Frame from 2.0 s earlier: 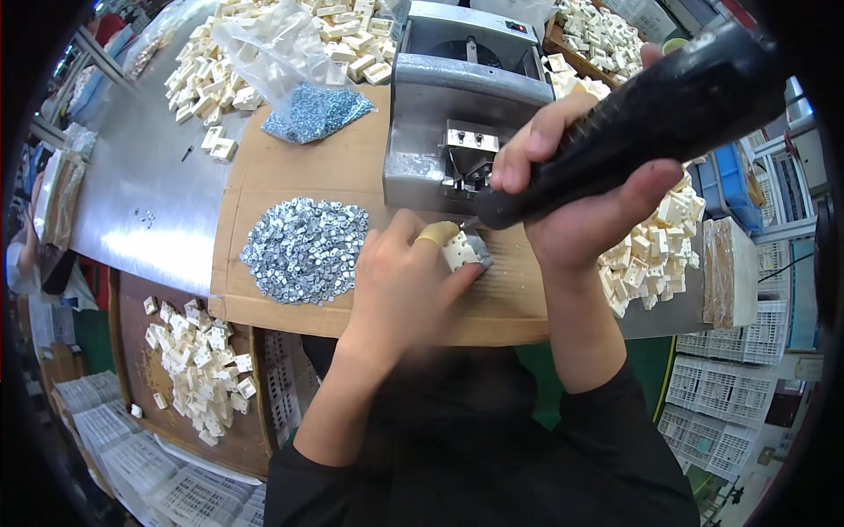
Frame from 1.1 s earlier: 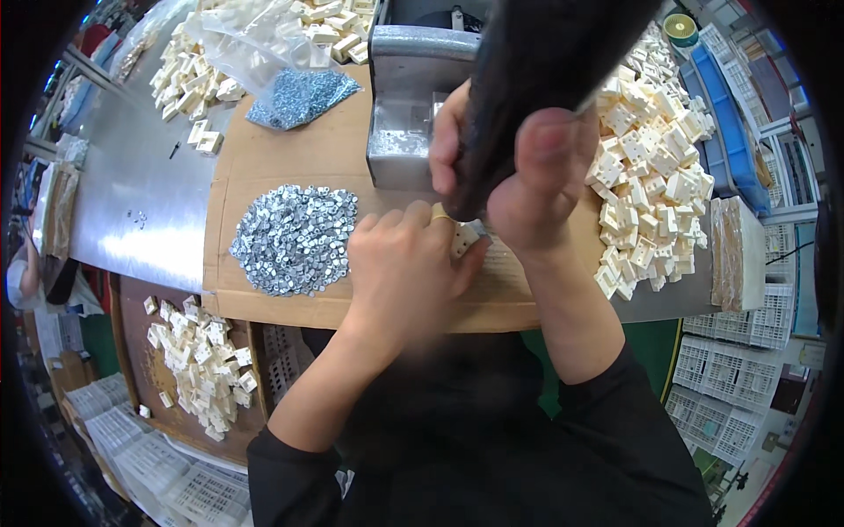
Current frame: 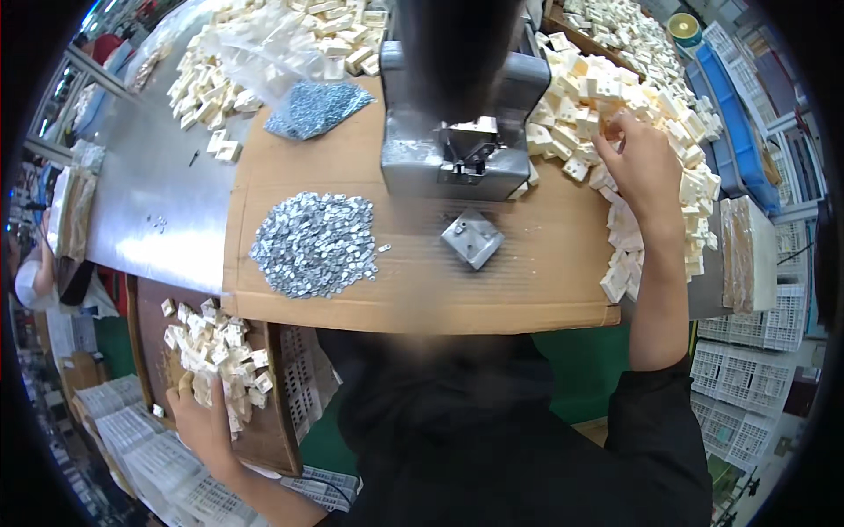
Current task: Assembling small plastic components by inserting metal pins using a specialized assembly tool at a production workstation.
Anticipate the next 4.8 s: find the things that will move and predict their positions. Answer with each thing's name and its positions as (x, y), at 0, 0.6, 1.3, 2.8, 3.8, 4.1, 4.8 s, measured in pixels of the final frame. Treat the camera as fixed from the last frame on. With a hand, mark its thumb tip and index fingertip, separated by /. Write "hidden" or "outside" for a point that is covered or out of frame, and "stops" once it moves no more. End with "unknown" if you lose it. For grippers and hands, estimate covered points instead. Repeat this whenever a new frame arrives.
black electric screwdriver: (455, 55) (455, 55) (455, 55) (272, 52) (620, 69) (627, 69) (575, 58)
cream plastic housing: hidden (611, 138) (518, 246) (467, 238) (460, 240) stops
left hand: (210, 371)/(200, 380) (384, 248)/(379, 234) (457, 230)/(455, 218) (470, 267)/(446, 205) (473, 251)/(448, 217) stops
right hand: (598, 135)/(612, 135) (597, 136)/(603, 136) (514, 254)/(526, 229) (338, 7)/outside (719, 105)/(571, 56) (725, 112)/(590, 38) (701, 47)/(532, 19)

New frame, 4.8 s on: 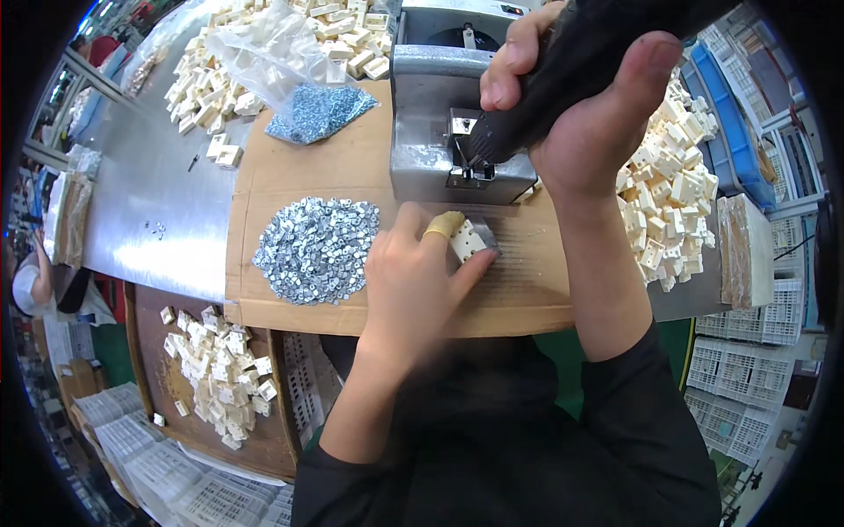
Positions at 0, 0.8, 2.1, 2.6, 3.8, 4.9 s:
black electric screwdriver: (580, 63) (612, 108) (413, 81) stops
cream plastic housing: (466, 240) (466, 241) (434, 250) hidden hidden hidden
cream plastic housing: hidden hidden hidden hidden (504, 221) (483, 227)
left hand: (478, 253)/(450, 219) (477, 256)/(450, 228) (442, 262)/(398, 257) (238, 364)/(221, 363) (453, 240)/(448, 229) (457, 232)/(453, 218)
right hand: (707, 58)/(546, 26) (707, 185)/(565, 35) (620, 175)/(629, 98) (652, 171)/(660, 158) (508, 228)/(507, 200) (484, 247)/(488, 215)

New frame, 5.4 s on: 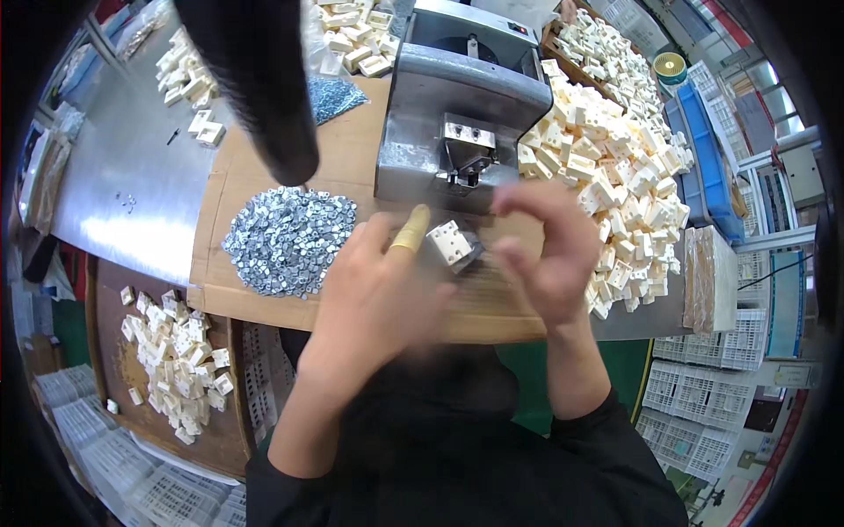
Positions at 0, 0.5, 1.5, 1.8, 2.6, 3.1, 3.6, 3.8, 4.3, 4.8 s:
black electric screwdriver: (253, 79) (599, 65) (569, 87) (592, 100) (586, 126) (525, 121) (504, 124) (583, 106) stops
cream plastic housing: (450, 242) (444, 241) (442, 242) (442, 242) (449, 245) (451, 246) (454, 236) (321, 275) hidden hidden
left hand: (436, 283)/(422, 214) (446, 264)/(435, 204) (448, 256)/(431, 217) (448, 262)/(432, 222) (457, 256)/(426, 225) (455, 257)/(425, 248) (452, 240)/(419, 234) (335, 282)/(299, 284) (278, 307)/(266, 294) (355, 244)/(356, 236)
right hand: (471, 261)/(500, 188) outside (657, 95)/(516, 68) (669, 129)/(521, 92) (625, 172)/(528, 85) (554, 151)/(464, 138) (532, 92)/(520, 43) (619, 122)/(599, 114) (585, 168)/(592, 161) (608, 248)/(617, 231)

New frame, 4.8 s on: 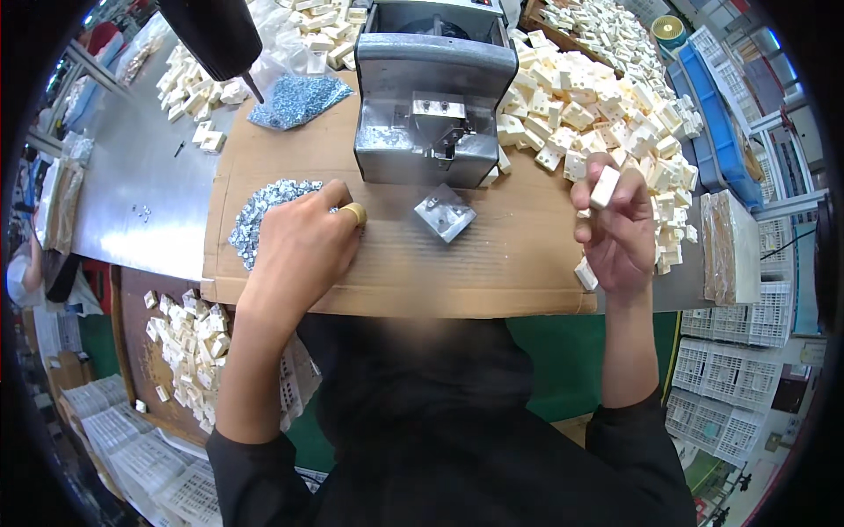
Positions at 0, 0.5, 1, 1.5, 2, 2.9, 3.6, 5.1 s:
cream plastic housing: (604, 187) (534, 191) (470, 195) (449, 197) (432, 212) (422, 236) (453, 221) (442, 216)
left hand: (353, 229)/(353, 221) (402, 213)/(396, 208) (425, 208)/(421, 199) (424, 213)/(418, 205) (406, 242)/(393, 202) (415, 265)/(400, 202) (408, 241)/(402, 211) (413, 224)/(406, 215)
right hand: (603, 213)/(611, 194) (518, 201)/(521, 161) (472, 204)/(477, 175) (454, 210)/(453, 187) (444, 251)/(439, 228) (474, 221)/(479, 162) (457, 232)/(466, 221) (451, 228)/(450, 204)

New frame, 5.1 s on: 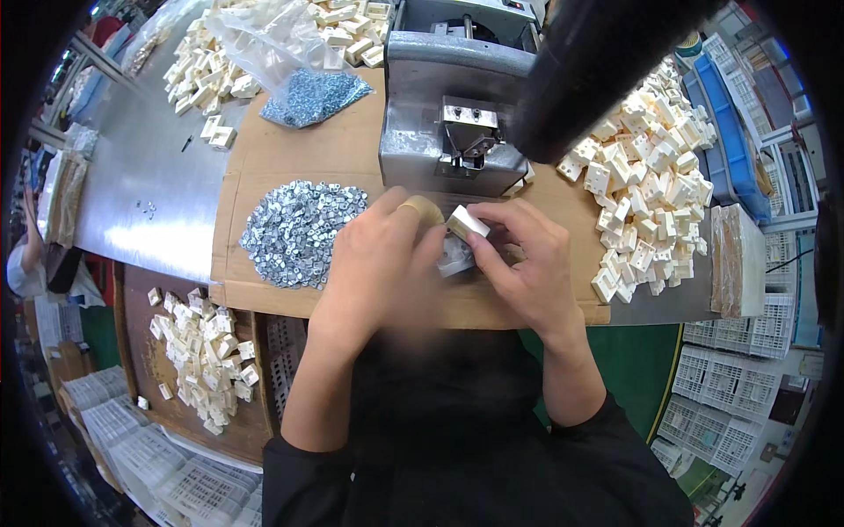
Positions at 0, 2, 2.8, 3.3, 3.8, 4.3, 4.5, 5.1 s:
black electric screwdriver: (591, 69) (591, 69) (586, 58) (594, 58) (639, 127) (637, 139) (645, 147) (649, 170)
cream plastic housing: (467, 224) (450, 243) (450, 244) (451, 242) (452, 243) (450, 244) (450, 241) (452, 249)
left hand: (436, 230)/(429, 220) (420, 263)/(419, 217) (460, 260)/(440, 217) (463, 261)/(442, 216) (461, 261)/(440, 212) (457, 261)/(440, 217) (456, 254)/(442, 215) (449, 246)/(445, 224)
right hand: (476, 237)/(477, 212) (460, 259)/(468, 236) unknown

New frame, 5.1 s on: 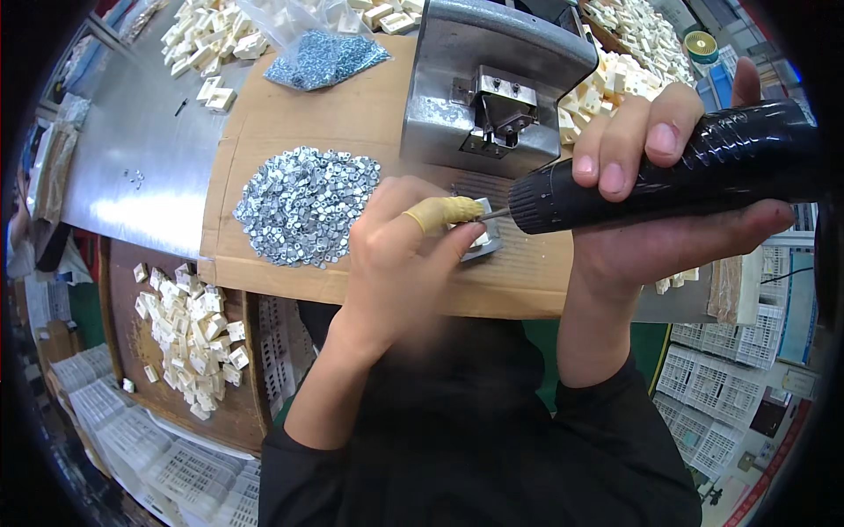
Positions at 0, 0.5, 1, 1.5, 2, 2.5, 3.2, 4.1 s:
black electric screwdriver: (673, 169) (678, 175) (664, 159) (658, 153) (639, 131) (627, 106) (680, 102) outside
cream plastic housing: (471, 231) (472, 230) (471, 223) (470, 226) (473, 232) (475, 233) (473, 228) (491, 222)
left hand: (466, 227)/(465, 203) (477, 235)/(477, 201) (474, 243)/(462, 192) (473, 249)/(461, 205) (481, 246)/(441, 221) (484, 242)/(448, 230) (486, 244)/(446, 220) (491, 245)/(475, 206)
right hand: (794, 230)/(701, 28) (795, 260)/(731, 45) (762, 255)/(717, 63) (750, 229)/(683, 49) (746, 233)/(651, 14) outside/(440, 70) (749, 197)/(644, 74) (640, 258)/(609, 241)

